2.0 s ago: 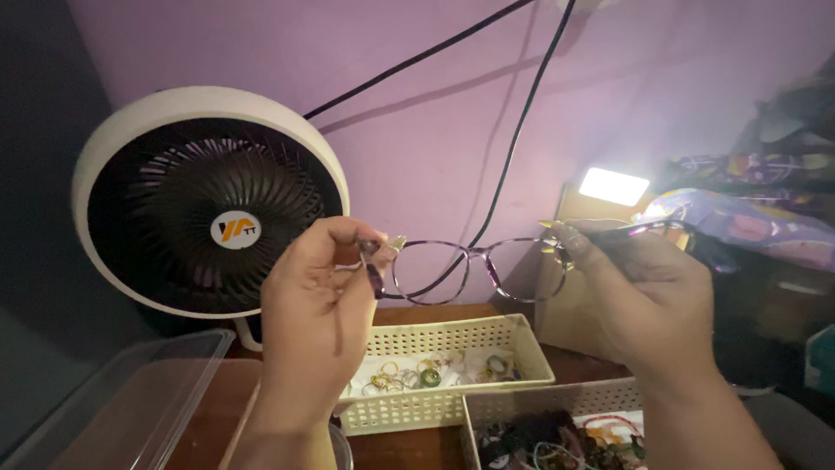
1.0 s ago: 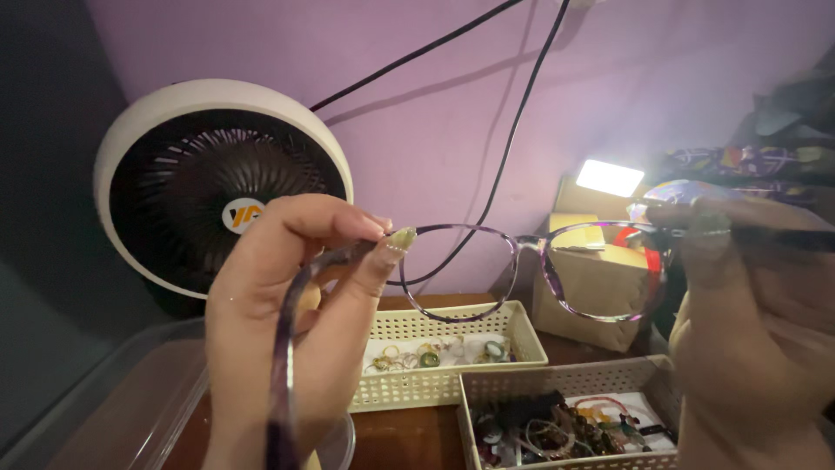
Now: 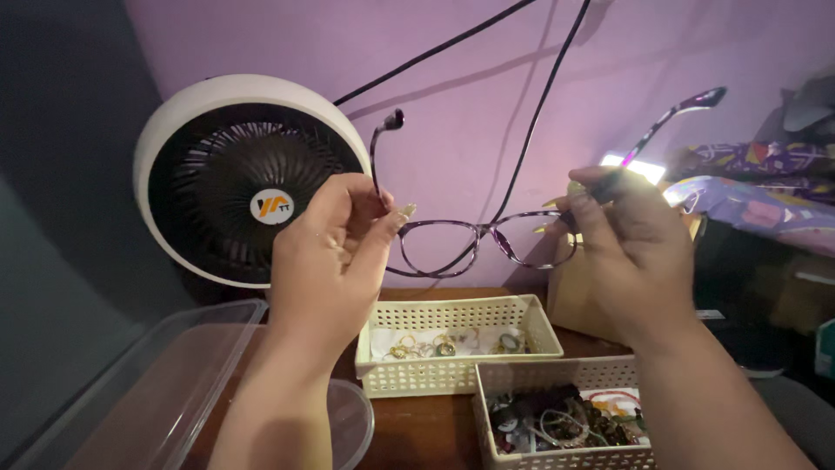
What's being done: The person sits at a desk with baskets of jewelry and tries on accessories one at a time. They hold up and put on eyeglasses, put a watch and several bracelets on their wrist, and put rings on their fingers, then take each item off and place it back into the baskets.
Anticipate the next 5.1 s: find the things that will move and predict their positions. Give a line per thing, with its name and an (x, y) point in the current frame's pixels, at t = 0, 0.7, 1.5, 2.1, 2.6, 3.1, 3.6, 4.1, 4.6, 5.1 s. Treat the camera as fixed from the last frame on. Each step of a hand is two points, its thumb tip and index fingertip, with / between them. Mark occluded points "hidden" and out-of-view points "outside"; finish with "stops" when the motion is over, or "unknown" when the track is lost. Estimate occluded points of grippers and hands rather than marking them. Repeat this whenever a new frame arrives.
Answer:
purple patterned eyeglasses: (485, 238) (297, 375) (207, 455) (221, 442) (211, 400) (234, 428) (228, 405) stops
clear rectangular plastic lid: (157, 385) (99, 449) outside (112, 388) (192, 324) stops
black wristwatch: (532, 406) (532, 406) (532, 406) (532, 406) (532, 406) (499, 422) (528, 363) (503, 274) (496, 262) (496, 253)
left hand: (395, 221)/(386, 213) outside/(125, 415) outside/(118, 431) (182, 468)/(178, 419) (240, 443)/(241, 457) (246, 398)/(258, 391) (451, 327)/(448, 277) (494, 290)/(499, 281) (474, 274)/(473, 297) (483, 239)/(501, 233)
right hand: (576, 200)/(574, 178) (358, 291)/(360, 270) (251, 412)/(258, 381) (370, 355)/(352, 336) (513, 435)/(497, 396) (509, 441)/(504, 424) (520, 324)/(534, 337) (537, 290)/(524, 284) (523, 305)/(511, 281) (518, 300)/(502, 276)

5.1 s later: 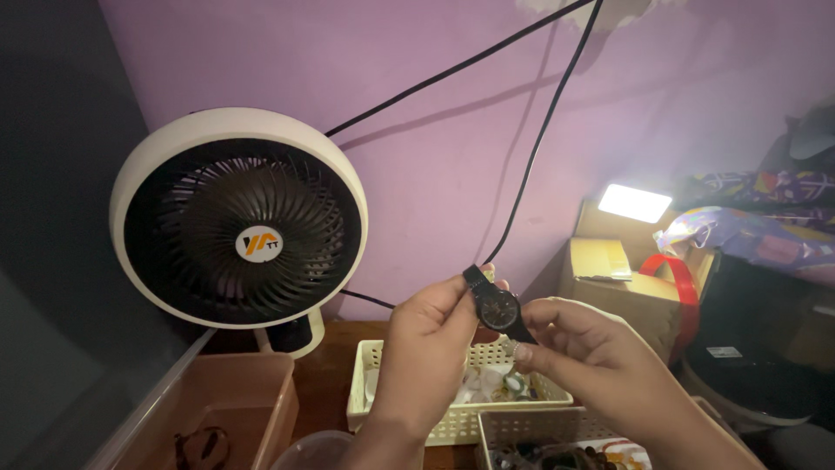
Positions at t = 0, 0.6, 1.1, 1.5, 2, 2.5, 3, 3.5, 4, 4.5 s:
black wristwatch: (496, 309) (485, 331) (432, 393) (455, 336) (453, 300) (463, 316) (427, 330) (440, 364) (481, 406) (478, 439)
left hand: (483, 287)/(503, 279) (512, 332)/(485, 246) (493, 281)/(423, 225) (517, 253)/(469, 175) (581, 229)/(520, 196) (571, 222)/(529, 170) (487, 173)/(447, 149) (517, 211)/(487, 186) (603, 233)/(556, 167) (687, 288)/(635, 200)
right hand: (522, 353)/(504, 325) (506, 369)/(503, 316) (466, 421)/(480, 367) (492, 375)/(508, 346) (470, 379)/(452, 345) (491, 358)/(477, 349) (480, 389)/(471, 350) (476, 406)/(480, 391) (545, 420)/(458, 352) outside/(442, 371)

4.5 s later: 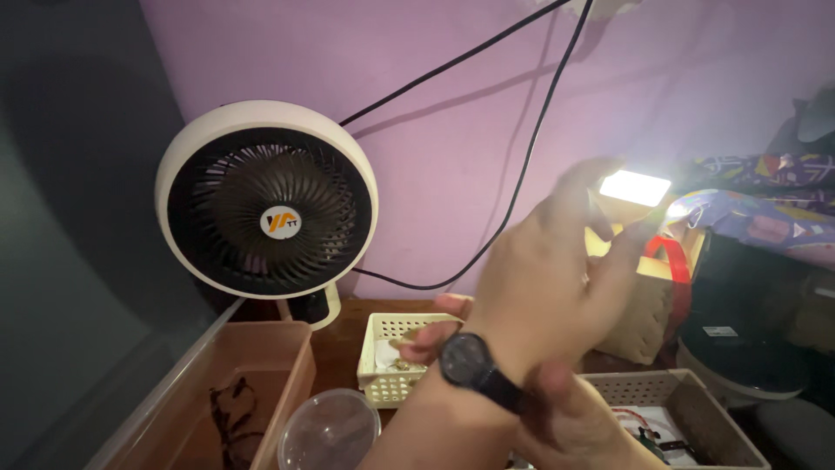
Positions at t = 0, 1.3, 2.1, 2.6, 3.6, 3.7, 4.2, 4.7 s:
black wristwatch: (467, 360) (401, 403) (375, 418) (381, 421) (386, 421) (386, 420) (396, 424) (398, 414)
thin gold bracelet: (556, 437) (556, 437) (538, 428) (546, 383) (525, 395) (524, 387) (525, 314) (513, 328)
left hand: (649, 239)/(608, 166) (490, 313)/(467, 262) (472, 383)/(465, 317) (510, 375)/(507, 371) (508, 359)/(515, 343) (513, 354)/(517, 345) (502, 325)/(512, 310) (511, 319)/(532, 331)
right hand: (539, 379)/(441, 314) (538, 322)/(540, 293) (546, 431)/(551, 408) (544, 364)/(555, 361) (542, 387)/(545, 380) (541, 383)/(549, 380) (533, 297)/(530, 280) (519, 314)/(507, 303)

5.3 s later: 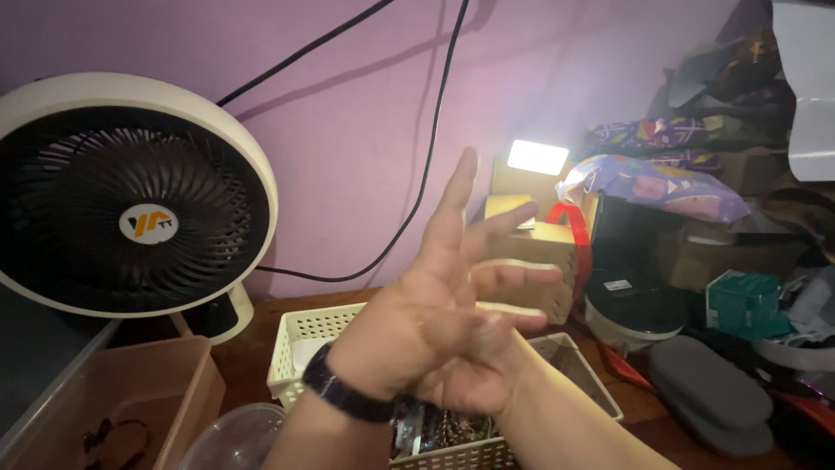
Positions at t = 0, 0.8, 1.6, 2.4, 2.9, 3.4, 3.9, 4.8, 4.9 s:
black wristwatch: (342, 389) (329, 418) (310, 384) (294, 389) (321, 400) (365, 377) (321, 402) (299, 426) (305, 426)
thin gold bracelet: (387, 314) (367, 307) (333, 363) (317, 373) (329, 383) (339, 391) (346, 398) (315, 422) (321, 421)
green bead bracelet: hidden hidden hidden (455, 346) (459, 297) (505, 296) (542, 317) (583, 329) (582, 327)
thin pink bead bracelet: hidden hidden hidden hidden hidden hidden (447, 334) (456, 368) (455, 357)
left hand: (524, 315)/(461, 157) (408, 220)/(336, 161) (414, 269)/(378, 231) (449, 358)/(441, 354) (416, 261)/(434, 276) (485, 313)/(482, 325) (442, 329)/(431, 320) (440, 355)/(446, 341) (443, 340)/(452, 334)
right hand: (443, 282)/(402, 295) (404, 314)/(391, 285) (414, 369)/(405, 348) (456, 332)/(460, 337) (477, 278)/(449, 267) (484, 217)/(458, 160) (422, 287)/(430, 296) (449, 341)/(458, 336) (454, 317)/(457, 323)

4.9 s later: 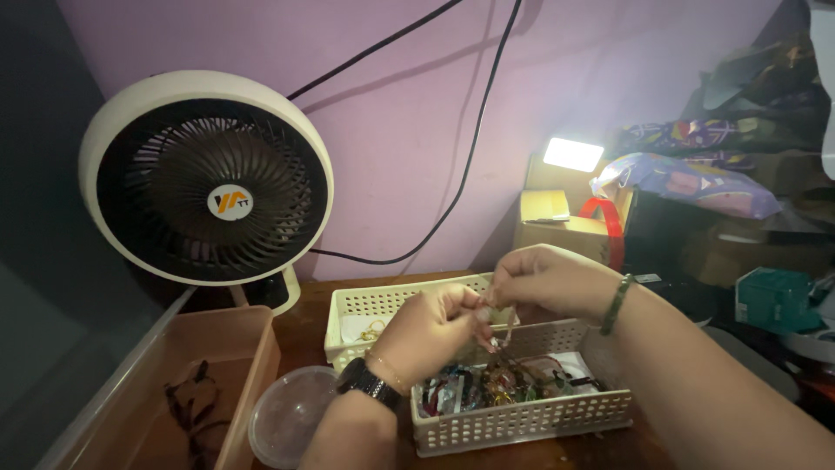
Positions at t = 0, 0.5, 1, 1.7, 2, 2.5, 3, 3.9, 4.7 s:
black wristwatch: (363, 381) (377, 385) (370, 385) (391, 393) (387, 388) (368, 371) (378, 350) (392, 323) (391, 317)
thin gold bracelet: (385, 369) (388, 372) (379, 372) (399, 375) (407, 376) (382, 354) (405, 336) hidden (404, 296)
green bead bracelet: (616, 304) (603, 331) (610, 339) (611, 342) (596, 358) (565, 383) (571, 388) (567, 385) (562, 367)
thin pink bead bracelet: (496, 329) (478, 293) (464, 303) (467, 286) (452, 272) (417, 282) (428, 254) (419, 275) (408, 289)
left hand: (487, 311)/(493, 308) (439, 267)/(447, 282) (426, 260)/(452, 245) (458, 271)/(486, 247) (449, 274)/(431, 218) (439, 252)/(378, 186) (451, 239)/(410, 169) (469, 235)/(430, 171) (457, 240)/(432, 190)
right hand: (495, 293)/(497, 300) (493, 295)/(477, 297) (484, 308)/(470, 309) (479, 292)/(480, 290) (473, 298)/(475, 303) (440, 321)/(446, 325) (473, 305)/(461, 310) (454, 310)/(454, 302) (436, 302)/(441, 300)

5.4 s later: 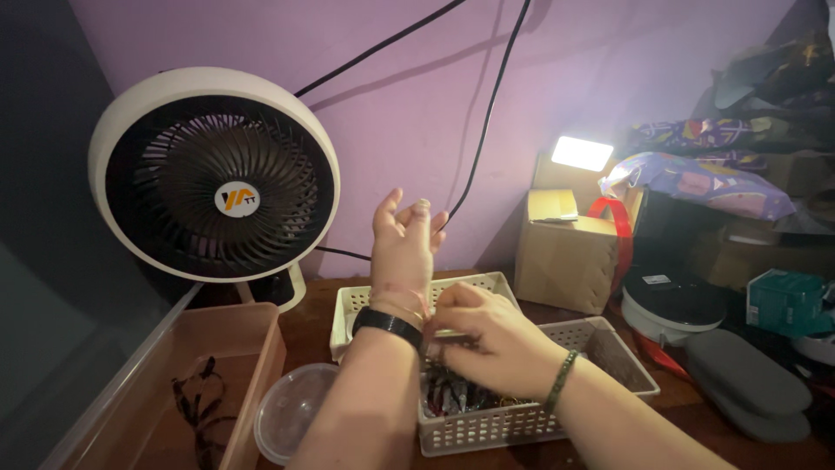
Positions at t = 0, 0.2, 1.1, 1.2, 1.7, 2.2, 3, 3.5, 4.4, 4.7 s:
black wristwatch: (385, 326) (382, 334) (374, 375) (370, 374) (369, 376) (399, 371) (372, 358) (370, 371) (370, 367) (386, 373)
thin gold bracelet: (395, 309) (396, 318) (398, 362) (394, 360) (377, 359) (386, 354) (397, 347) (394, 360) (384, 349) (399, 357)
green bead bracelet: (560, 381) (594, 356) (643, 347) (643, 347) (606, 364) (564, 340) (579, 302) (569, 348) (595, 339) (574, 342)
thin pink bead bracelet: (402, 296) (405, 318) (406, 355) (400, 354) (381, 350) (417, 349) (400, 339) (398, 354) (389, 341) (405, 350)
large brown bead bracelet: hidden hidden (508, 341) (508, 330) (481, 311) (531, 335) (565, 302) (555, 346) (585, 336) (565, 339)
amber bead bracelet: hidden hidden hidden (504, 388) (504, 388) (504, 388) (504, 388) (498, 355) (485, 294) (524, 306)
left hand: (424, 204)/(403, 188) (462, 260)/(459, 248) (493, 317)/(493, 313) (497, 308)/(501, 317) (447, 252)/(458, 258) (491, 293)/(504, 301) (442, 294)/(446, 286) (462, 323)/(464, 318) (446, 262)/(446, 237) (470, 286)/(480, 286)
right hand: (447, 345)/(436, 339) (481, 343)/(482, 338) (510, 322)/(511, 323) (516, 297)/(515, 294) (508, 314)/(482, 317) (532, 213)/(451, 198) (481, 299)/(486, 299) (520, 380)/(529, 363) (480, 295)/(464, 304) (545, 247)/(418, 242)

